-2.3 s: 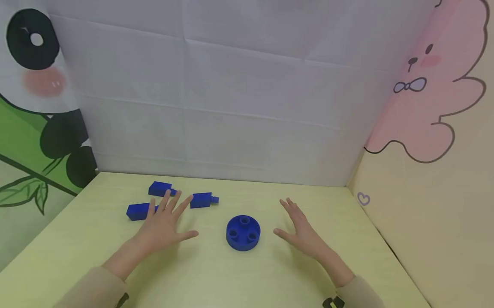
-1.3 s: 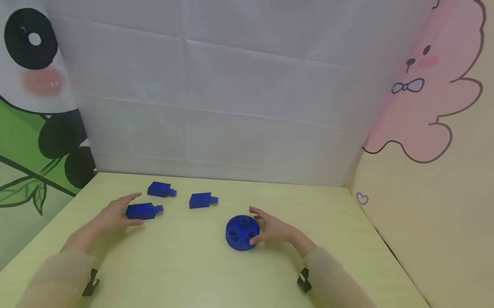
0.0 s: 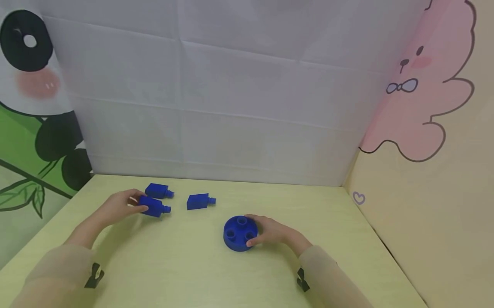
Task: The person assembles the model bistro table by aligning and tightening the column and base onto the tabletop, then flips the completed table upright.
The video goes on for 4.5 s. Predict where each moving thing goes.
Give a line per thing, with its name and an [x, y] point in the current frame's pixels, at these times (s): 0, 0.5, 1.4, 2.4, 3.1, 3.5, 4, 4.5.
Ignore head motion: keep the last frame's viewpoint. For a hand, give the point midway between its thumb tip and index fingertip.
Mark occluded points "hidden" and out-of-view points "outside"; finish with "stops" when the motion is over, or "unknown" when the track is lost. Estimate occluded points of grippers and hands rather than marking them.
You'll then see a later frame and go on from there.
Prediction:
blue table leg with threaded tip: [152, 206] [169, 195] [215, 206] [235, 222] [237, 222] [237, 224] [231, 226] [230, 226]
left hand: [142, 203] [161, 192] [211, 200] [234, 219] [237, 218] [233, 220] [225, 221] [228, 220]

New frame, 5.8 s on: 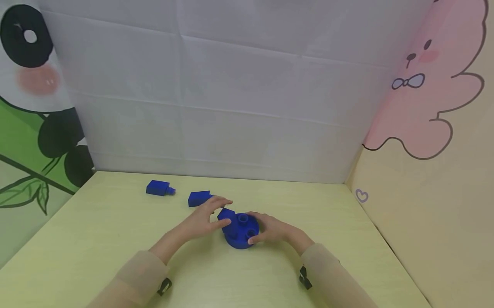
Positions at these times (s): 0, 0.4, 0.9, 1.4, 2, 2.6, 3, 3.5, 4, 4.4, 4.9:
left hand: [225, 211] [224, 214] [225, 212] [229, 210] [231, 211] [230, 213] [231, 217] [233, 214] [234, 219] [231, 220] [228, 222]

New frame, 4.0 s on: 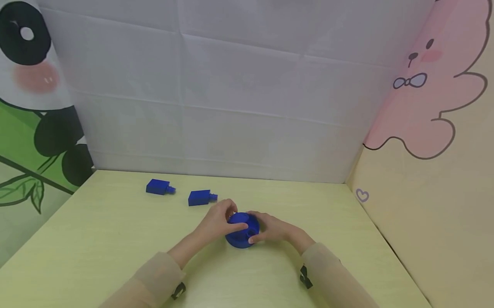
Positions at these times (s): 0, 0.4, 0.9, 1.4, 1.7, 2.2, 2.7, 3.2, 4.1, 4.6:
left hand: [236, 219] [233, 220] [230, 222] [230, 221] [227, 221] [226, 223] [227, 223] [204, 197] [189, 198] [188, 198]

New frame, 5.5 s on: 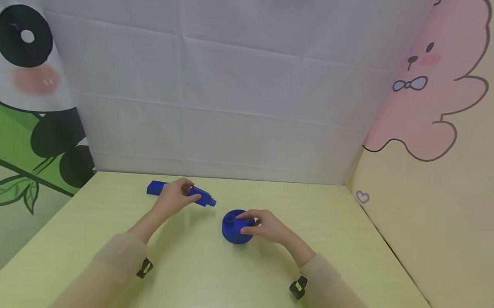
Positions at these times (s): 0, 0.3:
left hand: [191, 191] [200, 197]

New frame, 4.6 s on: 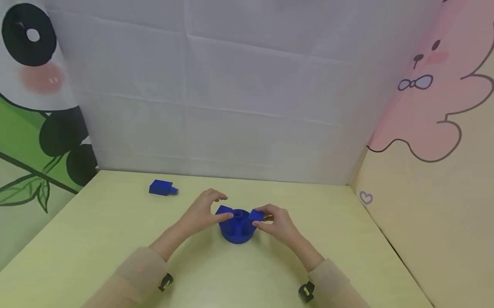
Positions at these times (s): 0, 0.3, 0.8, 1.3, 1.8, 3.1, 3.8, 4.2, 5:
blue table leg with threaded tip: [225, 215] [226, 215] [226, 214] [231, 214] [233, 213] [234, 215] [237, 216] [237, 216] [233, 221]
left hand: [224, 207] [223, 209] [223, 210] [227, 208] [228, 205] [230, 212] [233, 213] [234, 216] [230, 218]

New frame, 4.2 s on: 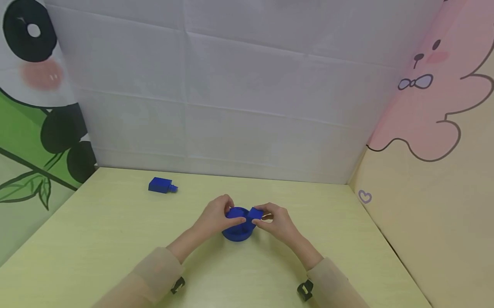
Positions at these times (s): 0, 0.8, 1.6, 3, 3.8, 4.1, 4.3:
blue table leg with threaded tip: [235, 215] [231, 219] [230, 218] stops
left hand: [232, 214] [229, 216] [226, 213] [223, 216] [198, 187] [176, 180] [168, 180]
right hand: [247, 214] [246, 214] [246, 214] [247, 214] [246, 207] [234, 211] [227, 213]

